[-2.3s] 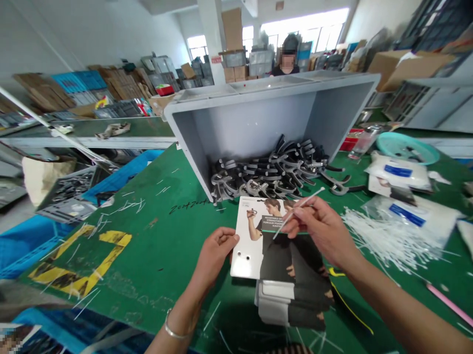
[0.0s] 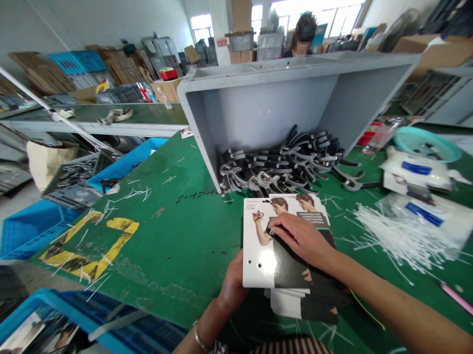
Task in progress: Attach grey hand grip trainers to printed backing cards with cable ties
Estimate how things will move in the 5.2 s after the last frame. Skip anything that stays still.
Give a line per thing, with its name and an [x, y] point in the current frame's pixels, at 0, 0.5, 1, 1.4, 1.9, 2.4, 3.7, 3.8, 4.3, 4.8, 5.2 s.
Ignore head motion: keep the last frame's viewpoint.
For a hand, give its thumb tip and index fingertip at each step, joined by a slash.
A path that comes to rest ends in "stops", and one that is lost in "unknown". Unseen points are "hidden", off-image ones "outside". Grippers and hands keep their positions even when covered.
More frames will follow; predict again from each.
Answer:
printed backing card: [275, 244] [275, 245] [272, 244] [271, 243] [280, 241] [280, 240] [288, 246] [288, 246] [288, 246] [288, 246] [295, 255]
white cable tie: hidden hidden hidden hidden hidden hidden hidden hidden [277, 232] [350, 207] [302, 210]
left hand: [262, 262]/[262, 251] [265, 246]/[262, 251] unknown
right hand: [274, 229]/[271, 230] [271, 234]/[267, 233] [272, 241]/[267, 239] [280, 226]/[277, 229] [341, 235]/[343, 237] [362, 212]/[356, 217] [308, 241]/[307, 255] [301, 251]/[300, 264] [286, 228]/[284, 234] [332, 215]/[327, 215] [296, 213]/[289, 215]

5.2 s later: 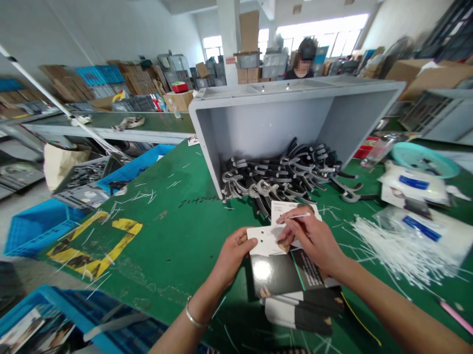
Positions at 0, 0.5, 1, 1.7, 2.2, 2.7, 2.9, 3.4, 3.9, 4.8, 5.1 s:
printed backing card: [290, 261] [286, 258] [286, 257] [286, 262] [275, 262] [262, 251] [279, 259] [292, 250] [300, 257] [314, 257] [314, 257]
grey hand grip trainer: hidden hidden hidden hidden hidden hidden hidden hidden hidden [291, 228] [303, 249]
white cable tie: [296, 217] [288, 216] [279, 223] [267, 230] hidden hidden hidden [303, 272] [307, 278] [325, 279] [325, 279]
left hand: [260, 238]/[261, 230] [245, 227]/[253, 226] [257, 233]/[259, 227] [252, 261]/[258, 262] [263, 245]/[265, 241] [245, 235]/[248, 226] [257, 238]/[257, 231] [279, 266]/[270, 253] [280, 281]/[275, 259] [279, 232]/[281, 223] [293, 251]/[292, 239]
right hand: [289, 220]/[284, 221] [287, 219]/[281, 221] [279, 227]/[273, 225] [269, 232]/[267, 233] [262, 240]/[261, 238] unknown

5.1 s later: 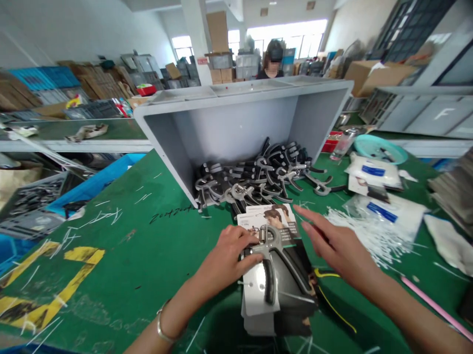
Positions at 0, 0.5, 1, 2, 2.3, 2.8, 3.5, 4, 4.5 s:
printed backing card: [276, 265] [276, 265] [276, 265] [276, 265] [276, 265] [276, 265] [266, 273] [255, 285] [263, 279]
grey hand grip trainer: [273, 254] [269, 252] [268, 257] [268, 262] [268, 263] [264, 255] [265, 257] [262, 262] [269, 262]
white cable tie: [290, 297] [290, 297] [290, 297] [290, 297] [290, 297] hidden hidden [246, 306] [261, 290]
left hand: [263, 257]/[263, 244] [252, 230]/[259, 221] [267, 241]/[271, 243] [269, 253]/[274, 251] [270, 248]/[270, 251] [281, 281]/[282, 288] [249, 300]/[250, 288] [243, 290]/[251, 287] [256, 284]/[257, 277]
right hand: [299, 222]/[289, 204] [282, 260]/[274, 253] [273, 246]/[273, 248] [271, 252]/[273, 258] [271, 258]/[274, 261] [274, 247]/[267, 237] [272, 298]/[274, 300] [262, 296]/[261, 300] [275, 287]/[276, 294]

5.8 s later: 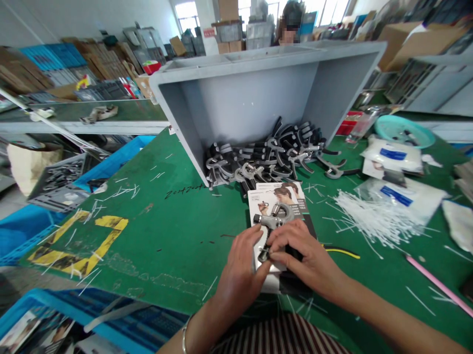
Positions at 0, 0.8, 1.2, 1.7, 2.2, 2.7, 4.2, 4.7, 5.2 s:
printed backing card: [279, 234] [276, 241] [276, 244] [273, 238] [270, 234] [267, 234] [129, 252] stops
printed backing card: hidden hidden hidden hidden hidden hidden [224, 221] [233, 214] [275, 230]
grey hand grip trainer: [278, 226] [276, 233] [276, 235] [274, 230] [269, 227] [264, 224] [125, 249] stops
yellow-handled cutters: [336, 256] [315, 239] [306, 232] [297, 230] [288, 231] [270, 237] [331, 244] stops
white cable tie: hidden hidden hidden hidden hidden hidden hidden [338, 198] [332, 175]
left hand: [266, 258]/[264, 235] [262, 237]/[256, 219] [261, 235]/[257, 217] [260, 235]/[257, 216] [252, 224]/[255, 212] [253, 224]/[256, 211] [221, 221]/[209, 212] [222, 210]/[218, 216] [256, 221]/[252, 210]

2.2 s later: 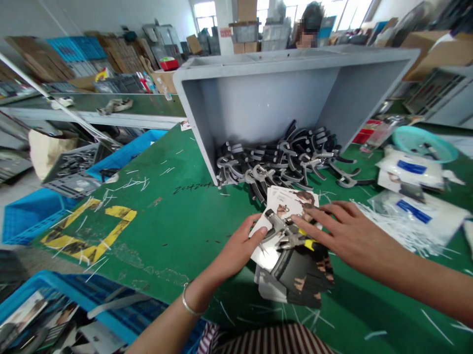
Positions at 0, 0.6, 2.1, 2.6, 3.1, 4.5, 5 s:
printed backing card: [287, 242] [284, 242] [139, 243] stops
printed backing card: hidden hidden [231, 222] [242, 215] [288, 237] [267, 235] [269, 236]
grey hand grip trainer: [285, 234] [282, 231] [135, 241] stops
yellow-handled cutters: [305, 240] [284, 245] [347, 259] stops
white cable tie: hidden hidden hidden [354, 210] [359, 187] [269, 224] [266, 225]
left hand: [266, 229]/[268, 216] [267, 229]/[268, 215] [229, 222]/[217, 211] [232, 211]/[227, 217] [270, 226]/[265, 214] [247, 259]/[254, 254] [257, 229]/[260, 231]
right hand: [324, 232]/[295, 220] [302, 239]/[274, 223] [345, 217]/[345, 213] [354, 195]/[352, 196] [368, 183]/[372, 184] [272, 225]/[269, 228] [271, 225]/[269, 226]

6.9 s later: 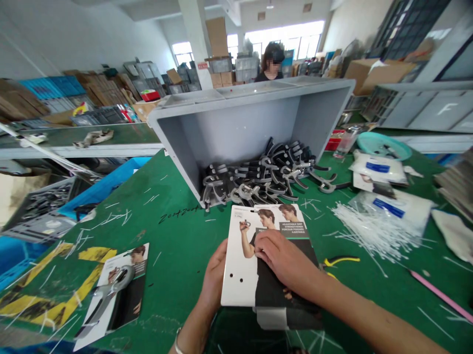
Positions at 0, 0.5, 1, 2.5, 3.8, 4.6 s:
printed backing card: [256, 258] [268, 252] [270, 246] [290, 258] [288, 258] [274, 259]
white cable tie: hidden hidden hidden [347, 202] [334, 186] [268, 217]
left hand: [239, 250]/[240, 237] [253, 245]/[252, 238] [249, 266]/[249, 269] [256, 237]/[258, 243] [253, 236]/[258, 239] [233, 233]/[238, 236]
right hand: [258, 251]/[255, 252] [304, 195]/[302, 194] [287, 188]/[289, 185] [346, 195]/[345, 198] [331, 200]/[328, 201] [252, 222]/[255, 226]

